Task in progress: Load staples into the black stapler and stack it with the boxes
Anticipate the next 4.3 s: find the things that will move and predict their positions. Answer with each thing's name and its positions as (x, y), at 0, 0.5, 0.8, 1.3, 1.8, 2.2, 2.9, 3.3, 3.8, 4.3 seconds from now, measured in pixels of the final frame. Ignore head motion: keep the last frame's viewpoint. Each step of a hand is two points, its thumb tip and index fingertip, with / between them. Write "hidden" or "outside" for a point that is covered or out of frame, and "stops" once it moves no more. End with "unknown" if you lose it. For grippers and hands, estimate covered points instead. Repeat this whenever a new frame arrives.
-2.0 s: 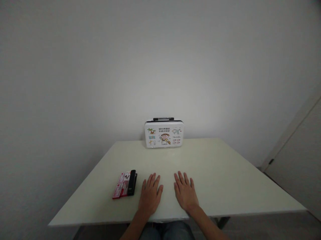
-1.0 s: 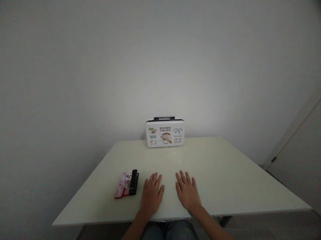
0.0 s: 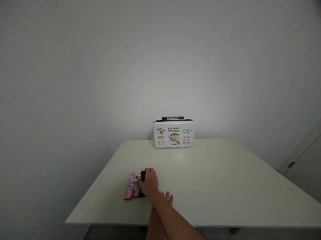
black stapler: (142, 183) (176, 183) (175, 181) (176, 180) (176, 180) (176, 180) (176, 180) (176, 180) (175, 183) (174, 183)
red staple box with picture: (135, 191) (135, 191) (135, 191) (137, 190) (181, 197) (173, 198) (184, 198) (178, 202) stops
silver strip of staples: hidden hidden hidden hidden hidden hidden hidden (175, 198) (170, 184) (168, 185)
left hand: (170, 214)/(172, 199) (177, 204)/(177, 189) (171, 198)/(170, 184) (141, 202)/(138, 192) (173, 202)/(173, 192) (173, 204)/(172, 188) (175, 196)/(176, 192) (162, 189)/(161, 180) (165, 192)/(164, 185) (165, 192)/(164, 186)
right hand: (139, 179)/(144, 170) (174, 185)/(172, 178) (184, 170)/(182, 167) (196, 194)/(195, 190) (187, 192)/(191, 198) (180, 199)/(177, 199) (189, 204)/(185, 195) (177, 201)/(175, 198) (173, 186)/(170, 183) (172, 186)/(171, 181)

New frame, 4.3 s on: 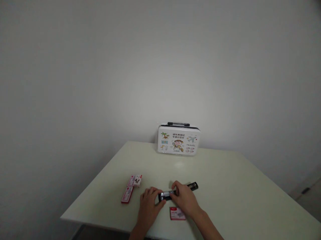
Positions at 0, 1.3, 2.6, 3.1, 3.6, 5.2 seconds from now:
black stapler: (174, 193) (182, 192) (178, 199) stops
red staple box with picture: (177, 214) (183, 222) (175, 211) (175, 211) (175, 211) hidden
pink box with white label: (127, 195) (127, 195) hidden (170, 202) (171, 202) (172, 213)
pink box with white label: (132, 181) (132, 181) (132, 181) (132, 181) (132, 178) (172, 202)
small white box: (137, 181) (137, 181) (137, 181) (137, 181) (137, 181) (162, 186)
left hand: (164, 200)/(164, 194) (175, 226)/(189, 220) unknown
right hand: (172, 196)/(171, 190) (181, 192)/(183, 190) (178, 198)/(177, 194) (178, 198)/(177, 194) (178, 198)/(177, 195) (173, 216)/(178, 193)

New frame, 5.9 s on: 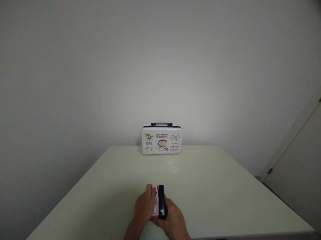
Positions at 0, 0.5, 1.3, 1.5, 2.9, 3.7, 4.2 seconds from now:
black stapler: (162, 202) (192, 194) (206, 192) stops
pink box with white label: (155, 205) (187, 197) (201, 194) stops
small white box: (154, 189) (182, 184) (195, 183) stops
left hand: (153, 187)/(154, 190) (182, 183)/(179, 185) (150, 194)/(151, 186) (144, 201)/(143, 187) unknown
right hand: (155, 221)/(159, 197) (190, 212)/(189, 198) (180, 201)/(178, 190) (167, 200)/(168, 185) stops

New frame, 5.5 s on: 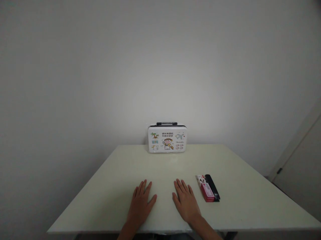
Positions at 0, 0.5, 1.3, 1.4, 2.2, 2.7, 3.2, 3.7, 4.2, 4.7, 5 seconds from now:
black stapler: (213, 188) (213, 188) (213, 188) (213, 188) (181, 188) (165, 187) (179, 192) (179, 193) (175, 190) (172, 186) (169, 185)
red staple box with picture: hidden hidden hidden hidden (175, 201) (160, 197) (144, 193) (146, 193) (165, 202) stops
pink box with white label: (210, 199) (210, 199) (210, 199) (210, 199) (174, 198) (145, 197) (134, 198) (124, 199) stops
pink box with white label: (208, 190) (208, 190) (208, 190) (208, 190) (174, 190) (146, 189) (131, 184) stops
small white box: (202, 180) (202, 180) (202, 180) (202, 180) (172, 179) (148, 177) (154, 172) stops

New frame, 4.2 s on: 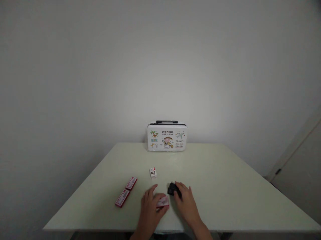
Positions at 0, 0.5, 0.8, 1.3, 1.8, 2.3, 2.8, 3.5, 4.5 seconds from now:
black stapler: (174, 190) (171, 186) (168, 184) (178, 188) (179, 188) (179, 188) (179, 188) (179, 188) (170, 186)
red staple box with picture: (163, 201) (164, 202) (164, 203) (164, 203) (168, 204) (171, 202) (165, 202) (169, 202) (173, 201)
silver strip of staples: hidden hidden hidden (170, 189) (170, 189) (170, 189) (163, 188) (165, 202) hidden
left hand: (163, 206)/(163, 196) (165, 213)/(169, 196) (166, 209)/(168, 195) (160, 210)/(162, 199) (164, 211)/(164, 200) (163, 210)/(163, 200) (164, 208)/(164, 198) (161, 209)/(161, 201) (171, 208)/(169, 193)
right hand: (176, 192)/(174, 183) (164, 187)/(162, 181) (167, 177)/(167, 173) (197, 185)/(196, 187) (175, 200)/(175, 207) (181, 198)/(181, 200) (167, 189)/(166, 190) (181, 202)/(180, 200) (170, 186)/(172, 182)

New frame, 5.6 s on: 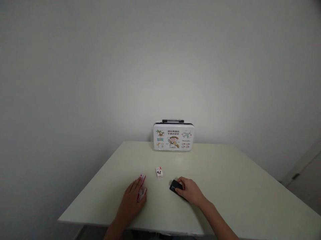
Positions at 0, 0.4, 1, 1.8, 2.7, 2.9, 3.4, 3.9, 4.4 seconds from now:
black stapler: (177, 188) (182, 190) (139, 188) (133, 188) stops
red staple box with picture: (141, 195) hidden hidden (125, 194) stops
pink box with white label: (142, 179) (154, 172) (129, 180) (123, 180) stops
small white box: (159, 171) (160, 172) (134, 181) (128, 180) stops
left hand: (145, 192)/(145, 177) (161, 180)/(161, 170) (132, 191)/(137, 180) (166, 196)/(165, 182) stops
right hand: (178, 190)/(178, 185) (179, 182)/(179, 186) (138, 183)/(137, 180) (183, 196)/(184, 183) (183, 196)/(184, 183) unknown

